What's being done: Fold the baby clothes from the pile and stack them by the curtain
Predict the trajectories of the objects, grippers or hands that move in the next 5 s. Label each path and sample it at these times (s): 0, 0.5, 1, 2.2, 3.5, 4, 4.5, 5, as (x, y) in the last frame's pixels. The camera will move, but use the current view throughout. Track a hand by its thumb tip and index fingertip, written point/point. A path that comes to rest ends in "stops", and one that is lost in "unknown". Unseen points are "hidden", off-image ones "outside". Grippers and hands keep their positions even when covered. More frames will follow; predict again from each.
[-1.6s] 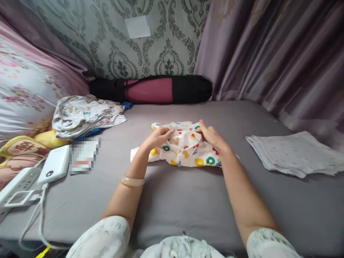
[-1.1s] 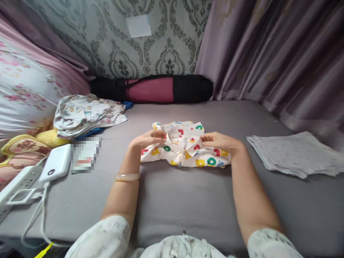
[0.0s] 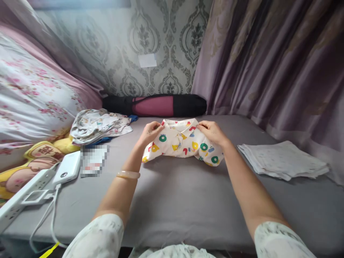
white baby shirt with colorful letters: (182, 142) (182, 114) (179, 106) (179, 112) (183, 114) (184, 103) (187, 135) (178, 177)
left hand: (165, 127)/(162, 130) (156, 90)/(156, 90) (151, 49)/(150, 54) (152, 67)/(152, 70) (159, 73)/(159, 76) (150, 56)/(153, 61) (126, 36)/(128, 39) (161, 129)/(162, 130)
right hand: (196, 126)/(194, 128) (211, 90)/(209, 89) (218, 47)/(213, 55) (209, 67)/(206, 73) (206, 72)/(204, 79) (220, 55)/(214, 62) (252, 45)/(236, 50) (192, 128)/(191, 129)

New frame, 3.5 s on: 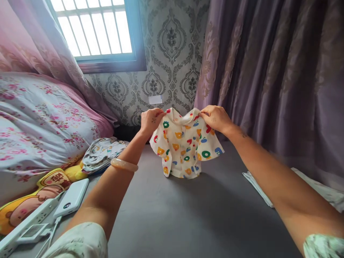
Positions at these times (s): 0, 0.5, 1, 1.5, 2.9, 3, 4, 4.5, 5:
white baby shirt with colorful letters: (184, 143) (184, 135) (186, 163) (182, 211) (181, 194) (181, 194) (178, 191) stops
left hand: (165, 113)/(164, 115) (160, 106)/(161, 108) (149, 104)/(148, 103) (165, 156)/(165, 157) (165, 155)/(164, 155) (165, 154)/(164, 155) (156, 156)/(152, 160) (149, 159)/(144, 160) (146, 159)/(146, 163)
right hand: (199, 113)/(198, 116) (206, 105)/(204, 107) (220, 108)/(213, 107) (193, 155)/(192, 157) (188, 155)/(189, 156) (188, 155)/(188, 156) (196, 151)/(201, 159) (208, 161)/(211, 159) (208, 156)/(208, 158)

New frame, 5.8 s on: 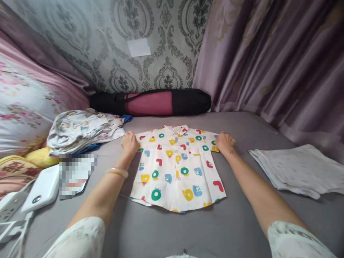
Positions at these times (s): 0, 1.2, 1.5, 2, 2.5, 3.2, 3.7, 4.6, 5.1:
left hand: (135, 137)/(133, 135) (140, 147)/(140, 146) (136, 168)/(134, 174) (141, 185)/(131, 190) (139, 178)/(131, 182) (145, 156)/(148, 151) (177, 186)/(176, 170) (181, 174)/(179, 169) (210, 151)/(210, 150)
right hand: (216, 136)/(219, 135) (212, 141)/(209, 139) (217, 166)/(219, 174) (213, 182)/(222, 190) (214, 181)/(226, 188) (191, 159)/(192, 149) (187, 174)/(186, 159) (210, 170)/(207, 174) (212, 168)/(216, 176)

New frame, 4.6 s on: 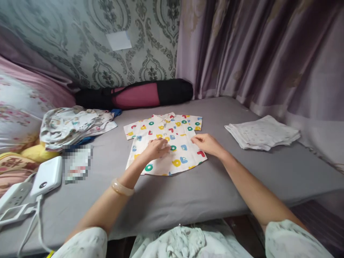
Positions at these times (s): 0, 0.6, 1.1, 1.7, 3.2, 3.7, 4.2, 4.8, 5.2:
left hand: (170, 148)/(169, 146) (194, 130)/(194, 129) (204, 124)/(201, 122) (195, 114)/(196, 115) (167, 124)/(167, 118) (192, 159)/(188, 147) (192, 159)/(186, 145) (171, 141)/(171, 140) (167, 138)/(168, 138)
right hand: (193, 140)/(191, 146) (196, 142)/(200, 148) (193, 147)/(196, 151) (196, 149)/(196, 152) (190, 143)/(185, 146) (173, 132)/(173, 127) (169, 125)/(172, 119) (166, 121)/(169, 116) (163, 120)/(166, 116)

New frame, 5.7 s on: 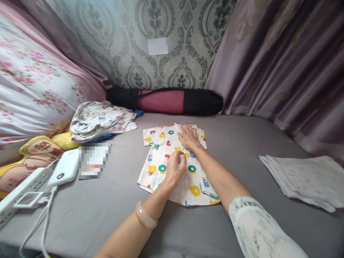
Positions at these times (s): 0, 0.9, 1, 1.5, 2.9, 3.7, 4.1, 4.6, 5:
left hand: (184, 155)/(184, 155) (182, 155)/(184, 155) (182, 155)/(183, 155) (181, 155)/(183, 155) (156, 148)/(157, 148) (152, 151)/(151, 153) (150, 153)/(151, 154) (150, 161)/(148, 162) (152, 164)/(153, 164)
right hand: (178, 133)/(180, 127) (186, 132)/(190, 127) (186, 132)/(189, 127) (189, 143)/(189, 136) (193, 167)/(194, 165) (160, 145)/(160, 143) (141, 139)/(144, 136) (153, 131)/(153, 130) (170, 127)/(170, 127)

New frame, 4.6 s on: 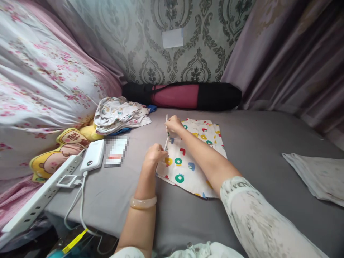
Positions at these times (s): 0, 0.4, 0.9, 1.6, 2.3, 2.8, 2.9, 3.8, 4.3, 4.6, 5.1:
white baby shirt with colorful letters: (192, 155) (198, 157) (204, 158) stops
left hand: (166, 154)/(164, 155) (169, 157)/(170, 157) (183, 160)/(184, 159) (190, 162)/(186, 162) (188, 162)/(188, 150) (192, 169)/(190, 153) (192, 165)/(191, 153) (194, 155)/(193, 150) (190, 155)/(194, 150) stops
right hand: (167, 125)/(167, 125) (186, 122)/(185, 122) (197, 128)/(196, 129) (201, 136)/(201, 137) (179, 132)/(181, 126) (179, 128)/(179, 124) (180, 127)/(180, 123) (187, 125)/(188, 120) (191, 128)/(191, 124) (194, 131)/(196, 126) (182, 127)/(184, 123)

